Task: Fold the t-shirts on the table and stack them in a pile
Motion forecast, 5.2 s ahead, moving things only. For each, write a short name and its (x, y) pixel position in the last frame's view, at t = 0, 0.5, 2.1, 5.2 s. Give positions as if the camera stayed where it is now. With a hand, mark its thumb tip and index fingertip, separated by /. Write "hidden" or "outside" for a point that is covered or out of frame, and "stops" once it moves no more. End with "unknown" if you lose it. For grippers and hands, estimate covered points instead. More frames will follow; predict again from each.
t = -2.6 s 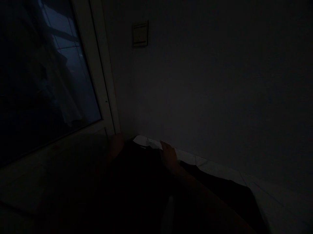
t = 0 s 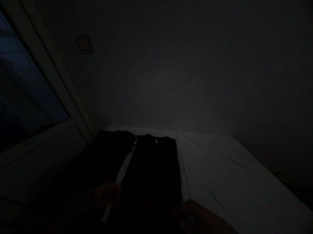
black t-shirt with white neck label: (151, 182) (152, 180) (154, 176) (102, 148)
left hand: (119, 182)/(120, 179) (143, 158)/(144, 159) unknown
right hand: (183, 222)/(175, 217) (164, 161)/(162, 160) (193, 176)/(187, 175) (119, 131)/(118, 128)

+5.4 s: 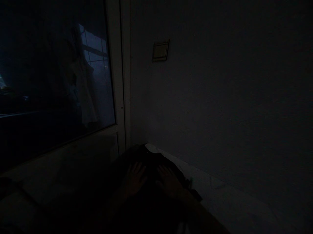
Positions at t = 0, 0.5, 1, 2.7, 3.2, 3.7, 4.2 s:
left hand: (146, 179)/(146, 168) (150, 172)/(149, 166) outside outside outside outside (193, 210)/(184, 190)
right hand: (156, 182)/(155, 170) (262, 228)/(262, 217) outside unknown

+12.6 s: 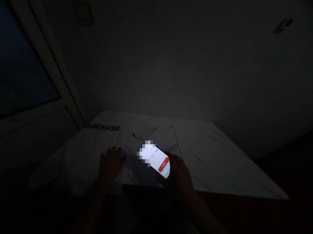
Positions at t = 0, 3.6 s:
left hand: (124, 156)/(121, 149) (83, 156)/(82, 147)
right hand: (164, 174)/(164, 154) (121, 127)/(121, 121)

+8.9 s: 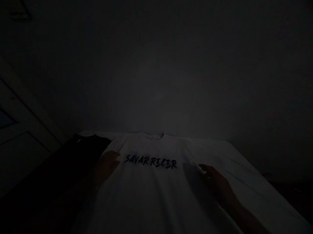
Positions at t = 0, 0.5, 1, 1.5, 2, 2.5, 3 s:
white t-shirt with dark lettering: (149, 192) (147, 208) (151, 213) (145, 227) (152, 199) (152, 191) (152, 191)
left hand: (117, 161)/(119, 156) outside outside (87, 174)/(87, 175) (97, 152)/(96, 152) (116, 149)/(120, 143) (138, 147)/(139, 140)
right hand: (201, 174)/(197, 166) outside unknown

